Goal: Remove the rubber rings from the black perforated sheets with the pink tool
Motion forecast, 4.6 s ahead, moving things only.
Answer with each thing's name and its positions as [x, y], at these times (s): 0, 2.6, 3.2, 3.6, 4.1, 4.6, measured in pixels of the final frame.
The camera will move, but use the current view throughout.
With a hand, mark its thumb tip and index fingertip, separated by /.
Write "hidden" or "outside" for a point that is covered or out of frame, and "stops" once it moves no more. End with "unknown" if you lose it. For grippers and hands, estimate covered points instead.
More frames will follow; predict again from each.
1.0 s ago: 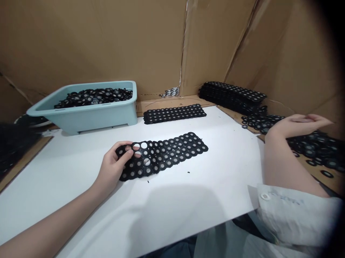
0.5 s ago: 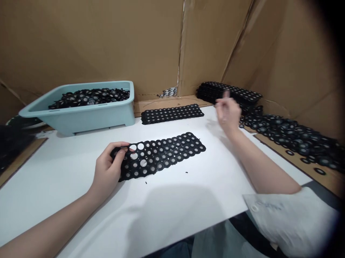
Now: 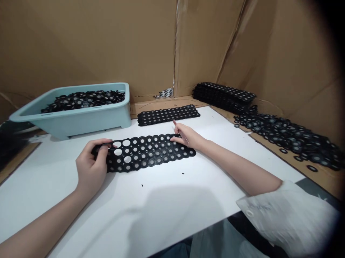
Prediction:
pink pen-shaped tool: [177, 128] [186, 125] [187, 127] [197, 122] [198, 129] [197, 133]
left hand: [108, 145]/[111, 141] [110, 146]/[108, 145] [170, 137]/[171, 134] [169, 137]/[171, 134] [168, 137]/[171, 135] [171, 134]/[169, 136]
right hand: [172, 141]/[178, 135] [183, 128]/[184, 128] [180, 131]/[183, 129] [192, 118]/[186, 121] [186, 130]/[189, 129] [184, 130]/[190, 135]

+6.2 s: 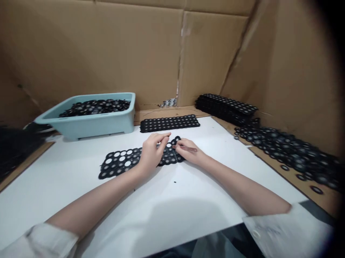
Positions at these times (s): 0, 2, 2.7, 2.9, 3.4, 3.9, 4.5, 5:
black perforated rubber sheet: [139, 157] [147, 157] [146, 156] [146, 151] [150, 148] [154, 150] [151, 155] [152, 152]
pink pen-shaped tool: [185, 148] [188, 147] [195, 145] [194, 141] [198, 138] [200, 136] [187, 141] [150, 161]
left hand: [168, 140]/[172, 137] [118, 158]/[115, 157] [111, 157]/[112, 154] [109, 153]/[110, 149] [108, 152]/[106, 150] [112, 154]/[109, 154] [118, 157]/[119, 155] [119, 160]/[117, 158]
right hand: [176, 146]/[180, 153] [179, 146]/[181, 151] [180, 144]/[180, 151] [183, 140]/[182, 147] [186, 136]/[183, 142] [189, 136]/[186, 141] [175, 137]/[173, 144] [138, 162]/[140, 171]

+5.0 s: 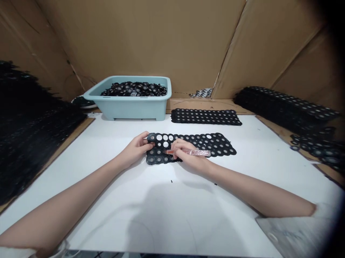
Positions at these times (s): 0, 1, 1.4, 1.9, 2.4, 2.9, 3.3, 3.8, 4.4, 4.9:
black perforated rubber sheet: [193, 144] [193, 145] [192, 144] [187, 143] [187, 142] [189, 143] [188, 140] [183, 146] [188, 143] [189, 144]
pink pen-shaped tool: [189, 153] [183, 160] [181, 161] [188, 156] [189, 152] [184, 157] [193, 149] [197, 154] [184, 161] [176, 164]
left hand: [157, 145]/[155, 142] [160, 153]/[154, 147] [163, 155]/[161, 150] [161, 149]/[161, 151] [160, 149]/[161, 150] [162, 150]/[165, 150] [161, 157]/[161, 150] [161, 158]/[162, 150] [163, 155]/[164, 149] [166, 155]/[164, 154]
right hand: [175, 151]/[177, 160] [168, 154]/[173, 162] [168, 155]/[175, 162] [173, 152]/[176, 162] [175, 147]/[175, 159] [170, 150]/[176, 160] [179, 144]/[180, 154] [185, 140]/[182, 147] [173, 159]/[178, 155] [166, 160]/[172, 155]

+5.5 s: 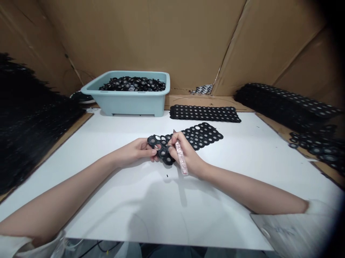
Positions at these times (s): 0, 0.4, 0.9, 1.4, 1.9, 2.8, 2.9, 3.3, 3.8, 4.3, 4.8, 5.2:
black perforated rubber sheet: [186, 139] [185, 139] [185, 139] [184, 140] [183, 141] [188, 136] [189, 137] [190, 134] [177, 139] [175, 140] [173, 141] [182, 136]
pink pen-shaped tool: [180, 154] [177, 157] [177, 158] [175, 160] [175, 162] [175, 150] [174, 151] [178, 154] outside outside [239, 114] [168, 121]
left hand: [159, 153]/[160, 151] [163, 161]/[164, 150] [158, 162]/[166, 151] [161, 163]/[164, 159] [158, 165]/[155, 164] [160, 151]/[164, 149] [161, 153]/[164, 152] unknown
right hand: [169, 150]/[173, 145] [167, 153]/[171, 147] [168, 156]/[169, 150] [167, 159]/[168, 151] [168, 162]/[166, 153] [163, 149]/[170, 142] [163, 150]/[170, 142] [167, 151]/[173, 140] [336, 117]/outside outside [220, 109]/[206, 119] [155, 118]/[150, 125]

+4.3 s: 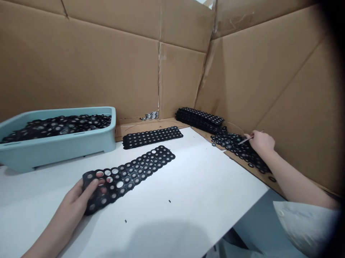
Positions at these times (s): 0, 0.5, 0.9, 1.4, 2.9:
black perforated rubber sheet: [132, 176] [132, 176] [139, 168] [139, 169] [134, 170]
pink pen-shaped tool: [247, 140] [169, 142] [118, 160] [117, 170] [107, 179]
left hand: [101, 178]/[103, 175] [94, 182]/[93, 177] [91, 186]/[93, 179] [89, 184]/[88, 187] [93, 185]/[88, 195]
right hand: [246, 135]/[252, 138] [155, 142]/[150, 151] [103, 162]/[96, 172] [104, 176]/[103, 172] [97, 182]/[96, 178]

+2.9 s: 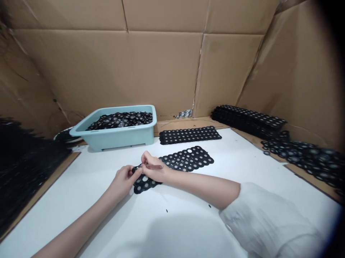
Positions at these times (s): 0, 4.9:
pink pen-shaped tool: [151, 167] [204, 152]
right hand: [144, 167]/[143, 164] [222, 59]/[222, 54]

